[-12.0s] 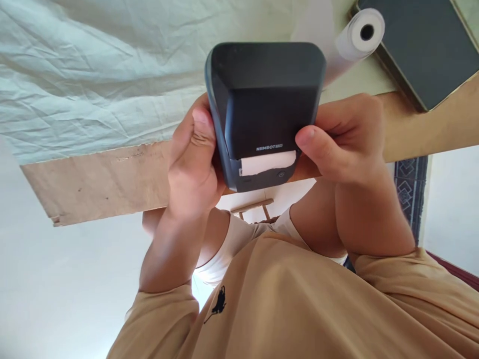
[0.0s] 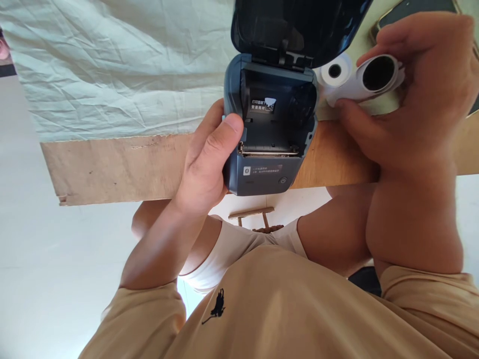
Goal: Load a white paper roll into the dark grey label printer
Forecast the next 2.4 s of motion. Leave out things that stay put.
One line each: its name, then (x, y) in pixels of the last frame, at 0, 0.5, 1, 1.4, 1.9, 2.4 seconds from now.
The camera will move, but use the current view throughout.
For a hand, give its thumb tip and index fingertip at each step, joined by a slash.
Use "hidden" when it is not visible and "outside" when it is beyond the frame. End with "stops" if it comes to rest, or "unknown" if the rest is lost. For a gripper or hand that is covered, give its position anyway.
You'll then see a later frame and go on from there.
dark grey label printer: hidden hidden (264, 131) (259, 124) (272, 118) (274, 123)
thin white paper roll with wide black core: (363, 82) (400, 59) (291, 101) (281, 124) (275, 134) hidden
right hand: (343, 106)/(357, 51) (374, 88)/(401, 21) (288, 107)/(286, 102) (295, 116)/(273, 114) unknown

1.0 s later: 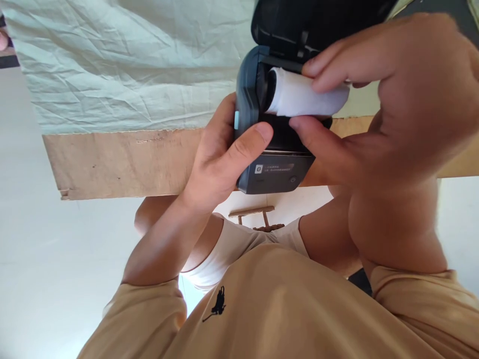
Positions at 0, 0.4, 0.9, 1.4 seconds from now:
dark grey label printer: (278, 125) (276, 116) (285, 112) (287, 117)
thin white paper roll with wide black core: (305, 95) (294, 119) (287, 129) hidden
right hand: (302, 101)/(299, 96) (311, 110)/(285, 109) unknown

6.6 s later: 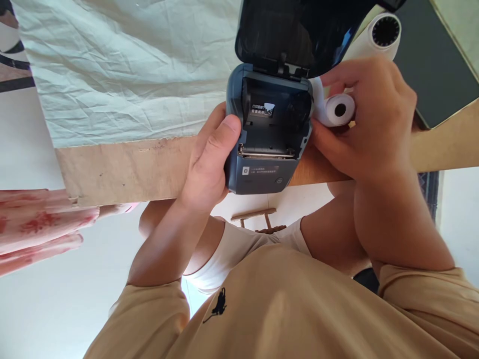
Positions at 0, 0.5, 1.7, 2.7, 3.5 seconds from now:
dark grey label printer: (269, 123) (270, 123) (266, 129) (273, 120) (276, 130)
left hand: (235, 105)/(256, 131) (239, 100)/(255, 132) (273, 139)/(262, 119) (266, 163)/(256, 84) (266, 148)/(254, 106)
right hand: (305, 124)/(315, 94) (311, 133)/(317, 92) (299, 126)/(292, 109) (307, 141)/(298, 105) (281, 167)/(284, 85)

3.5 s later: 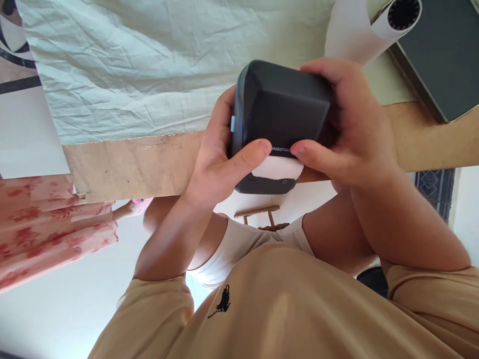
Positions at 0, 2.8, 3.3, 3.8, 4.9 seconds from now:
dark grey label printer: (280, 125) (271, 119) (272, 117) stops
thick white paper roll with narrow core: hidden (449, 26) (370, 56) (333, 70) (333, 70)
left hand: (269, 144)/(256, 99) (248, 93)/(266, 97) (250, 97)/(270, 102) (251, 92)/(266, 95) (250, 94)/(268, 97)
right hand: (285, 164)/(289, 76) (365, 61)/(366, 23) unknown

